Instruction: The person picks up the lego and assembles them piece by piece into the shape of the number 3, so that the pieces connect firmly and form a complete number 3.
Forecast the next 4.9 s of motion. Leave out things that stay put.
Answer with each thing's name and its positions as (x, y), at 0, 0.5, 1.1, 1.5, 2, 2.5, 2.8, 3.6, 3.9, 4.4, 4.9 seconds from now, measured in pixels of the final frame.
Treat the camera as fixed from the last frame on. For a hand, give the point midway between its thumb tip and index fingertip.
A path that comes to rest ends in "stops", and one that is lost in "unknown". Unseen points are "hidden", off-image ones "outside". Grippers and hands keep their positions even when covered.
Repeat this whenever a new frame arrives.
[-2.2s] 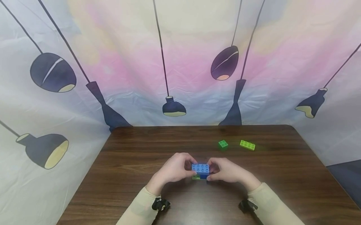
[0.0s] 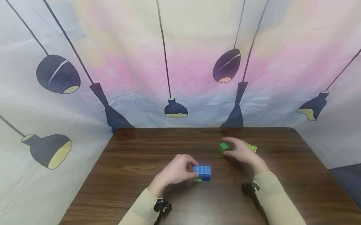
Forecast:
green square lego brick: (225, 148) (224, 150) (225, 151) (225, 151) (225, 151) (226, 151) (225, 151) (226, 151) (226, 152) (222, 152) (216, 159)
right hand: (219, 145) (219, 150) (220, 153) (221, 153) (222, 153) (221, 153) (221, 153) (221, 153) (221, 153) (218, 154) (210, 160)

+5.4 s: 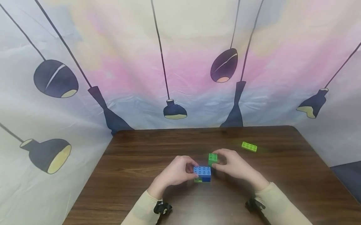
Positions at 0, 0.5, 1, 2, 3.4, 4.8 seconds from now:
green square lego brick: (213, 159) (213, 160) (210, 164) (208, 166) stops
right hand: (208, 161) (207, 163) (204, 167) stops

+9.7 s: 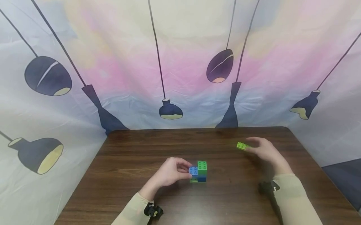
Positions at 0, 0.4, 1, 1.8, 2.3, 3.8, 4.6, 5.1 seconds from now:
lime green flat lego plate: (244, 146) (244, 147) (244, 147) (244, 148) (245, 148) (223, 144) (205, 154) (202, 159)
right hand: (242, 144) (243, 147) (243, 148) (244, 151) (245, 151) (223, 147) (205, 158) (202, 161)

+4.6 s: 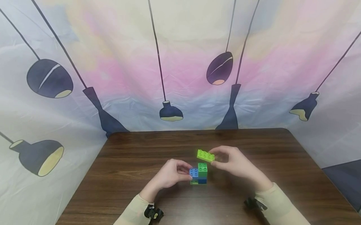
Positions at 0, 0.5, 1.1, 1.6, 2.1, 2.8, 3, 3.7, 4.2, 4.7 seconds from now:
lime green flat lego plate: (206, 156) (202, 160) (199, 164) stops
right hand: (206, 159) (202, 163) (199, 167) stops

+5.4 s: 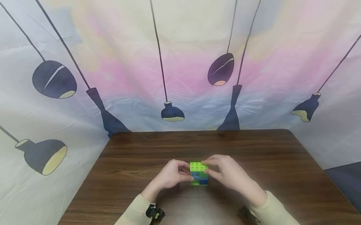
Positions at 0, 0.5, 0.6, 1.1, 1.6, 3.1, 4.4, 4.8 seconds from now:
green square lego brick: (202, 174) (202, 174) (202, 174) (203, 174) (203, 174) (204, 173) (202, 164) (202, 163)
lime green flat lego plate: (199, 167) (199, 167) (199, 167) (199, 167) (199, 167) (199, 166) (197, 156) (198, 156)
right hand: (199, 168) (199, 168) (199, 169) (199, 169) (199, 169) (202, 176) (201, 170) (201, 169)

